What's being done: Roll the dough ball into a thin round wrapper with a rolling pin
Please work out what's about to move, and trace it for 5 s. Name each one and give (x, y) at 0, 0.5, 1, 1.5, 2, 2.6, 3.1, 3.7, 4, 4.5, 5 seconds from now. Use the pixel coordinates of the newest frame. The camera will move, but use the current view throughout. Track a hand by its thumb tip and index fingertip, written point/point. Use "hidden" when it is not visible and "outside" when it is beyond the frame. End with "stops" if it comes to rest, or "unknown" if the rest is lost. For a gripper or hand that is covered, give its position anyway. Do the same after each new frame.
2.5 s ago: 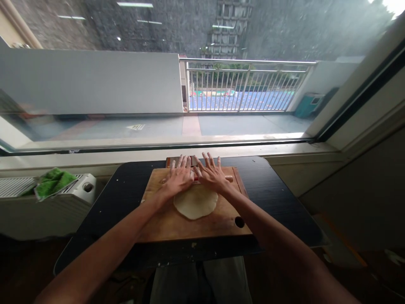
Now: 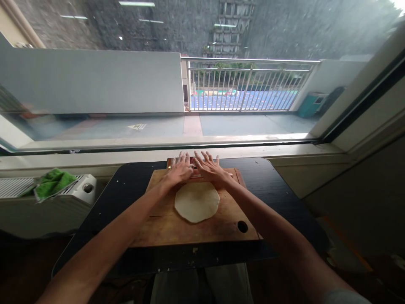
wooden rolling pin with red label: (197, 176) (199, 188) (201, 180) (208, 173) (206, 167) (208, 169) (202, 172) (203, 169) (205, 147) (211, 181) (196, 207)
flat round dough wrapper: (197, 201) (196, 201) (196, 202) (197, 201) (198, 200) (197, 200) (196, 201) (196, 199) (196, 166) (196, 197) (195, 194)
left hand: (191, 166)/(189, 155) (186, 189)/(184, 174) (168, 176)/(171, 177) (187, 184)/(189, 186) (186, 188)/(188, 188) (191, 183)/(187, 184) (199, 186)/(193, 182) (196, 184)/(192, 184) (187, 165)/(186, 164) (171, 188)/(174, 192) (184, 194)/(187, 182)
right hand: (192, 163)/(193, 152) (206, 193)/(204, 171) (219, 185)/(211, 176) (219, 181)/(213, 172) (211, 175)/(209, 168) (211, 181)/(213, 179) (207, 189)/(206, 182) (206, 187)/(209, 181) (205, 169)/(210, 164) (214, 191)/(217, 190) (202, 195)/(204, 178)

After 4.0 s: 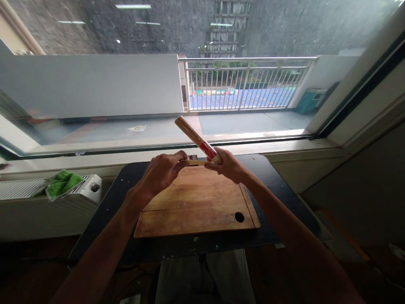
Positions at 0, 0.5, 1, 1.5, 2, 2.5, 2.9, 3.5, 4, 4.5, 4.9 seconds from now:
wooden rolling pin with red label: (202, 145) (210, 176) (196, 201) (196, 187) (195, 202) (194, 185) (196, 193) (195, 196) (194, 177) (195, 191) (196, 180)
flat round dough wrapper: (195, 163) (196, 191) stops
left hand: (187, 161)/(186, 161) (173, 183)/(175, 187) (185, 189)/(187, 179) (182, 165)/(180, 157) (182, 191)/(181, 176) (182, 164)/(176, 154) (181, 176)/(175, 165) (178, 184)/(177, 171) (176, 157)/(176, 152) (175, 178)/(176, 170) (176, 166)/(178, 161)
right hand: (204, 165)/(208, 161) (212, 186)/(215, 184) (202, 190)/(203, 174) (203, 163)/(208, 151) (204, 188)/(205, 170) (201, 161)/(205, 148) (202, 175)/(206, 158) (205, 182)/(206, 168) (205, 154)/(205, 156) (204, 177)/(205, 164) (208, 163)/(209, 152)

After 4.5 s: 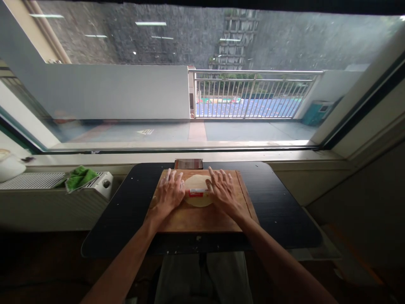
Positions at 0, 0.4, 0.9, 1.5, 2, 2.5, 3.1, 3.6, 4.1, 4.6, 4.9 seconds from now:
wooden rolling pin with red label: (199, 193) (200, 183) (199, 182) (200, 179) (200, 187) (199, 189) (200, 185) (198, 198) (198, 199) (198, 193) (197, 180)
left hand: (181, 179)/(182, 172) (182, 168)/(184, 164) (186, 172)/(184, 166) (187, 168)/(184, 162) (184, 179)/(184, 169) (184, 182)/(184, 173) (185, 175)/(182, 168) (184, 199)/(183, 184) (186, 194)/(184, 182) (187, 180)/(181, 171) (188, 159)/(183, 151)
right hand: (208, 180)/(210, 168) (213, 167)/(214, 157) (210, 170)/(212, 160) (209, 163)/(210, 155) (208, 177)/(210, 166) (208, 179)/(209, 166) (207, 172)/(208, 161) (209, 198)/(211, 181) (207, 198)/(209, 181) (206, 187)/(208, 172) (204, 163)/(207, 153)

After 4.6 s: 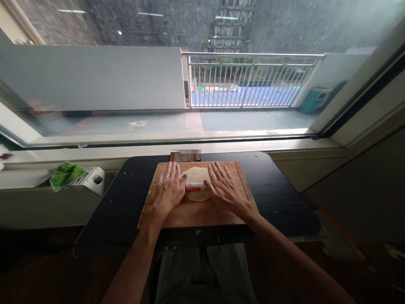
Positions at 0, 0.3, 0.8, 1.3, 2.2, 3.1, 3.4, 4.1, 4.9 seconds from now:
wooden rolling pin with red label: (196, 187) (195, 173) (196, 175) (196, 175) (194, 168) stops
left hand: (184, 174)/(178, 164) (185, 151)/(179, 144) (186, 160)/(181, 149) (186, 157)/(180, 146) (182, 151)/(177, 143) (186, 152)/(181, 143) (187, 151)/(183, 145) (188, 147)/(181, 140) (187, 151)/(182, 147)
right hand: (205, 181)/(207, 165) (202, 156)/(205, 144) (199, 163)/(203, 150) (198, 163)/(201, 150) (200, 153)/(202, 144) (198, 155)/(201, 143) (198, 153)/(201, 144) (199, 149)/(201, 141) (195, 149)/(197, 140)

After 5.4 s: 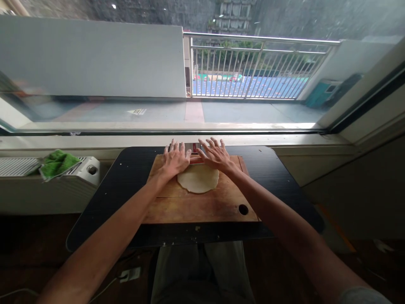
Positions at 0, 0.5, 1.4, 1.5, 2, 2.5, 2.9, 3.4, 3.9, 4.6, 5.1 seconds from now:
wooden rolling pin with red label: (196, 161) (195, 158) (196, 160) (195, 158) (197, 178) (195, 162) (196, 168) (197, 175) (195, 162) (197, 183) (198, 169)
left hand: (188, 150)/(182, 142) (188, 142)/(183, 137) (190, 146)/(185, 135) (190, 143)/(183, 133) (189, 182)/(190, 167) (188, 145)/(183, 138) (188, 158)/(182, 150) (188, 172)/(185, 158) (181, 148)/(180, 153) (179, 174)/(177, 181) (186, 156)/(181, 162)
right hand: (196, 150)/(199, 139) (195, 140)/(198, 132) (199, 147)/(203, 137) (199, 143)/(203, 134) (204, 183)/(203, 165) (199, 151)/(203, 142) (201, 161)/(205, 151) (205, 180)/(206, 164) (208, 150)/(209, 154) (211, 170)/(213, 176) (208, 153)/(210, 161)

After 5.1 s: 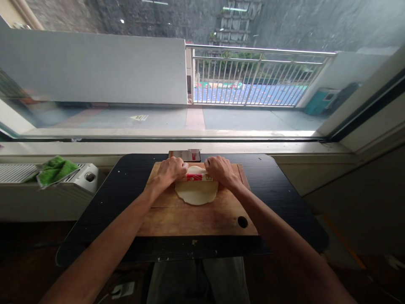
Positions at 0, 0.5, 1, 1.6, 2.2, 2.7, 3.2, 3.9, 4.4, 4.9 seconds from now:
wooden rolling pin with red label: (197, 177) (197, 187) (197, 174) (197, 183) (198, 183) (197, 177) (197, 177) (198, 200) (165, 166) (164, 153)
flat round dough wrapper: (196, 187) (197, 186) (197, 185) (198, 187) (198, 187) (197, 188) (196, 187) (198, 184) (198, 185) (198, 178)
left hand: (185, 163)/(180, 169) (181, 178)/(177, 185) (185, 161)/(180, 168) (183, 172)/(179, 178) (185, 175)/(181, 182) (184, 160)/(180, 166) (184, 158)/(183, 161) (181, 198)/(191, 193) (155, 175)/(154, 171) (151, 166)/(145, 159)
right hand: (208, 160)/(209, 169) (210, 175)/(212, 181) (205, 164)/(208, 171) (205, 172)/(208, 179) (205, 175)/(208, 182) (203, 161)/(207, 170) (204, 169)/(202, 157) (206, 173)/(204, 170) (202, 175)/(203, 173) (199, 168)/(200, 167)

